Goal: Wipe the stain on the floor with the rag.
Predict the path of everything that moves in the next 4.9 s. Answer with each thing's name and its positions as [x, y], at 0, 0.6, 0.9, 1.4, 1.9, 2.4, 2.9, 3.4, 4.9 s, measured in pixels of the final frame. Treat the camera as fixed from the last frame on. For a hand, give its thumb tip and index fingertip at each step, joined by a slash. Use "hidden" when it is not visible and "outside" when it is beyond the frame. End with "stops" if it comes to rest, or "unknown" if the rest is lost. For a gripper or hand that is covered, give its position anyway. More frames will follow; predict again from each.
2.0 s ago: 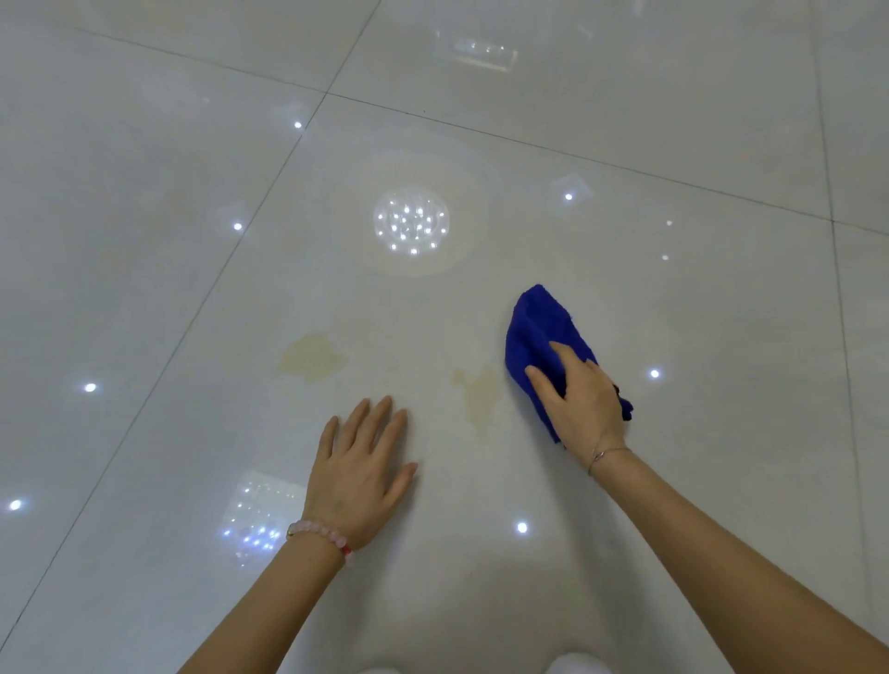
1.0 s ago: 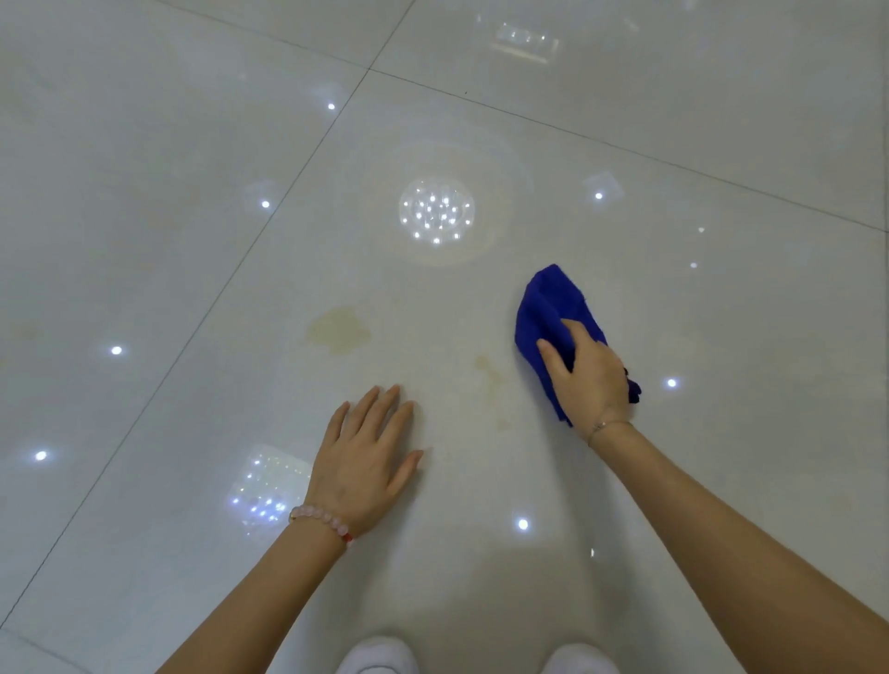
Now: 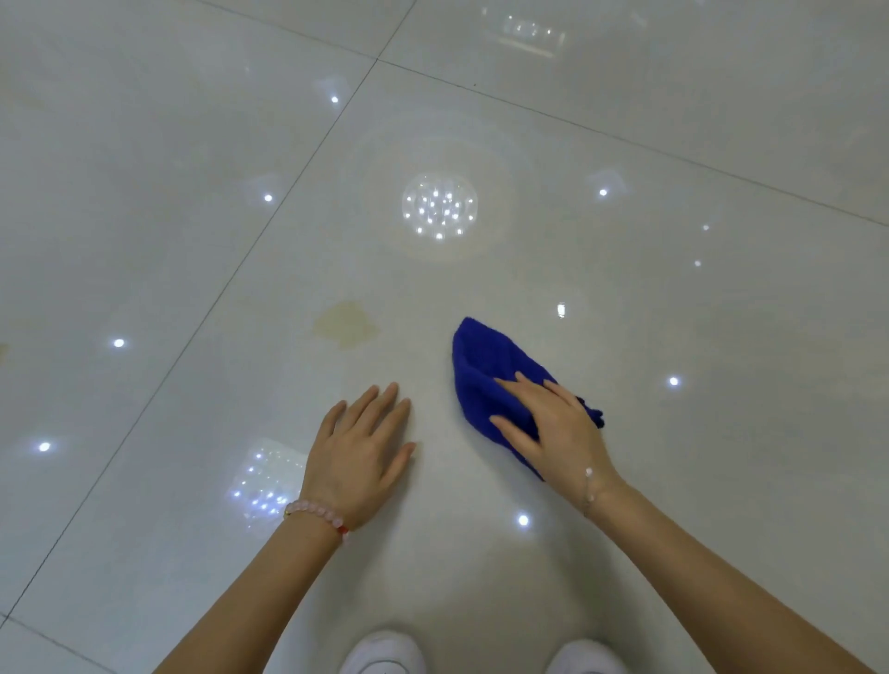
blue rag: [503, 385] [502, 366] [503, 375] [516, 333] [469, 250] [396, 238] [393, 268] [390, 284] [384, 263]
left hand: [410, 431]/[397, 414] [407, 447]/[393, 415] [377, 454]/[371, 427] [284, 421]/[285, 394] [264, 376]/[272, 350] [252, 408]/[256, 385] [263, 393]/[266, 376] [284, 401]/[279, 376] [268, 430]/[258, 408]
right hand: [496, 418]/[496, 386] [488, 391]/[493, 363] [500, 366]/[497, 359] [536, 273]/[539, 261] [485, 172]/[481, 166] [399, 237]/[402, 231] [385, 273]/[382, 256] [379, 306]/[375, 284] [368, 281]/[371, 259]

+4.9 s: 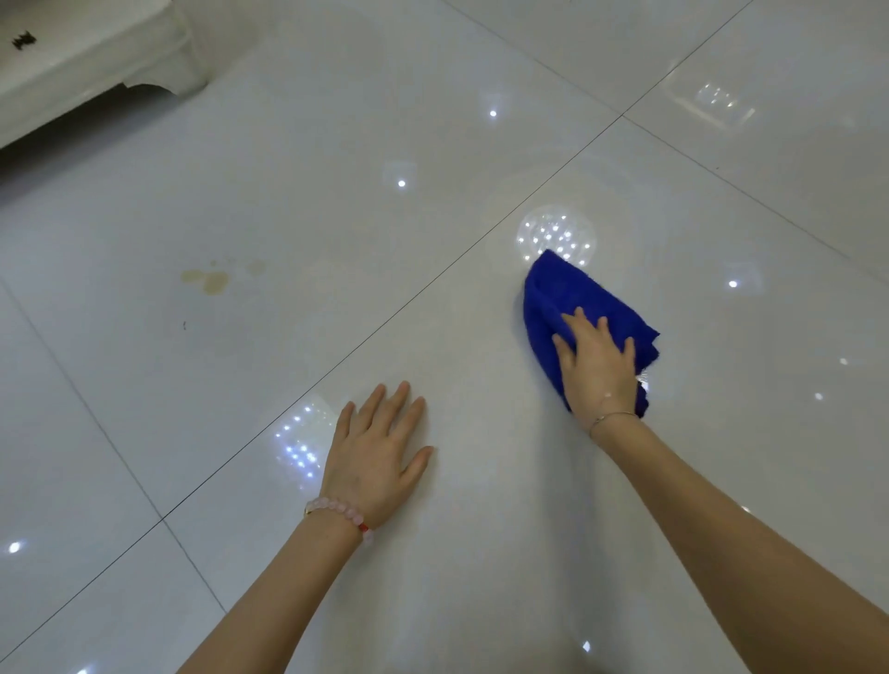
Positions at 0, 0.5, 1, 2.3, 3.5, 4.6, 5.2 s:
blue rag: [581, 324] [594, 354] [623, 333] [195, 193] [271, 233] [259, 257] [248, 247]
left hand: [423, 446]/[410, 415] [425, 445]/[418, 401] [381, 436]/[376, 401] [29, 367]/[81, 339] [113, 356]/[130, 344] [142, 374]/[151, 358] [143, 378]/[154, 361]
right hand: [559, 336]/[565, 313] [579, 370]/[578, 342] [638, 294]/[632, 292] [180, 94]/[190, 92] [248, 227]/[257, 218] [239, 277]/[233, 259] [229, 273]/[223, 261]

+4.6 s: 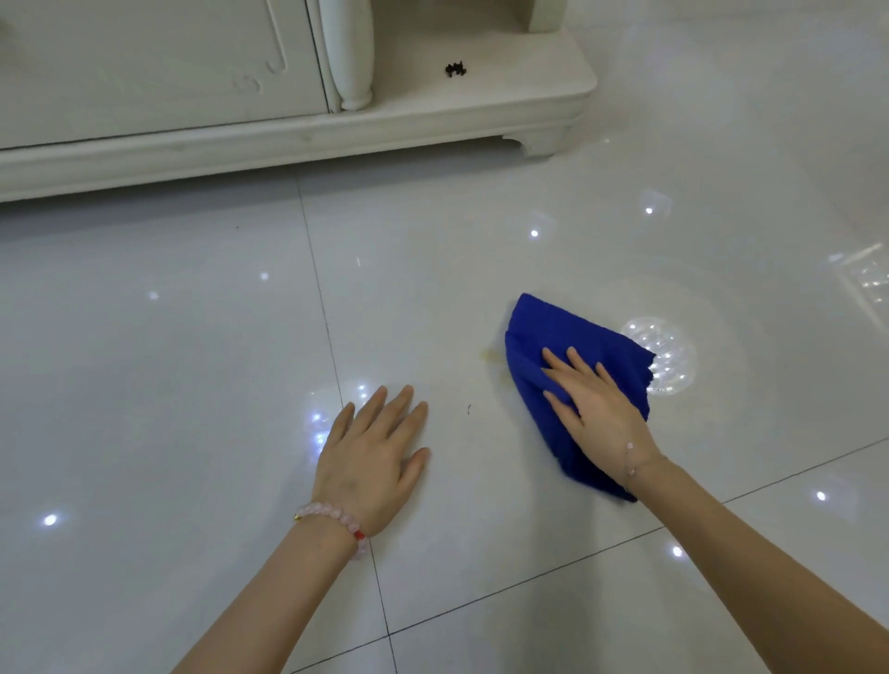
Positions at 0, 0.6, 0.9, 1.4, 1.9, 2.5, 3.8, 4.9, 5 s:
blue rag: [575, 378] [564, 359] [539, 338] [594, 363] [782, 327] hidden hidden hidden hidden
left hand: [419, 447]/[414, 417] [416, 450]/[413, 420] [416, 453]/[411, 422] [419, 449]/[425, 396] [396, 369]/[385, 322] unknown
right hand: [548, 389]/[537, 358] [534, 376]/[522, 352] [496, 356]/[485, 328] [558, 369]/[555, 342] outside/[854, 286] unknown

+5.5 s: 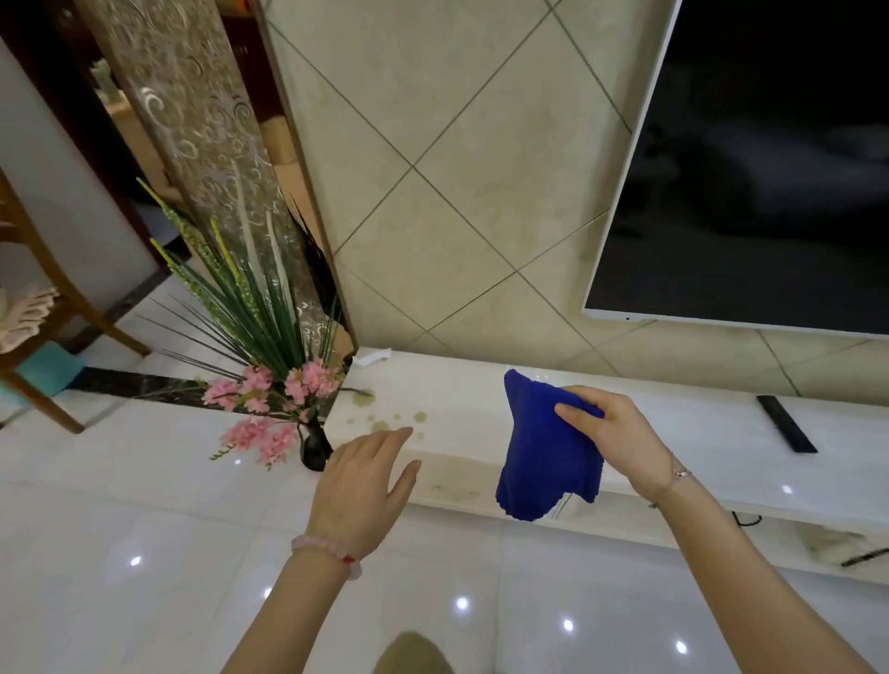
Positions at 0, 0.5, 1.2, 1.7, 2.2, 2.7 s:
blue rag: [550, 445] [517, 364] [473, 327] [469, 363] [470, 385] [470, 390]
left hand: [416, 462]/[409, 439] [457, 356]/[465, 314] [436, 329]/[438, 326] [437, 353]/[439, 355] [445, 375]/[446, 375] [449, 365]/[450, 364]
right hand: [558, 403]/[543, 397] [524, 342]/[512, 335] [502, 320]/[493, 318] [497, 353]/[490, 357] [495, 377]/[490, 380] [492, 371]/[492, 372]

